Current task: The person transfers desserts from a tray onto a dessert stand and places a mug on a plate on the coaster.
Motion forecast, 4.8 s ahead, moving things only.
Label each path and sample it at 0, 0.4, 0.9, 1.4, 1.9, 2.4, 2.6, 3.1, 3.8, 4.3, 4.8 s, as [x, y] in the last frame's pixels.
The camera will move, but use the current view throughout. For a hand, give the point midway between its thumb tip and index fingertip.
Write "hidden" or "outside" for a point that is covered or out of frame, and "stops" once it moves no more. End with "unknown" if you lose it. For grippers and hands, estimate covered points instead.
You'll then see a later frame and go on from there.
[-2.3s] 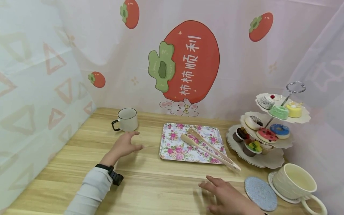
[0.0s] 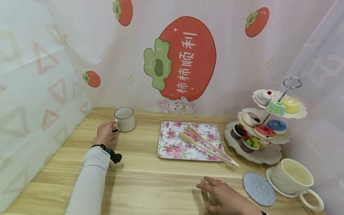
white mug with black rim and handle: [125, 119] [124, 119] [124, 119] [126, 120] [135, 120] [144, 127] [147, 130] [154, 138] [165, 150] [176, 161] [185, 170]
left hand: [110, 123] [110, 122] [111, 122] [112, 122] [119, 122] [127, 129] [130, 132] [135, 140] [145, 150] [154, 160] [162, 167]

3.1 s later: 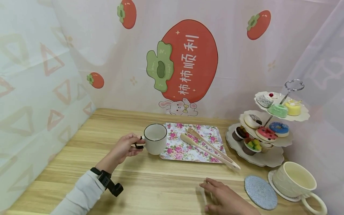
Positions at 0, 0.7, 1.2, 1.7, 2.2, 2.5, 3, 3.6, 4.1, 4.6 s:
white mug with black rim and handle: [155, 139] [166, 150] [177, 162] [185, 171] [192, 181] [195, 184] [196, 183] [197, 184] [207, 183] [225, 182]
left hand: [137, 140] [147, 151] [155, 160] [163, 168] [170, 176] [172, 179] [172, 178] [173, 177] [174, 175] [169, 174]
right hand: [199, 198] [200, 192] [199, 184] [198, 181] [197, 181] [195, 182] [195, 181] [196, 182] [208, 181] [227, 181]

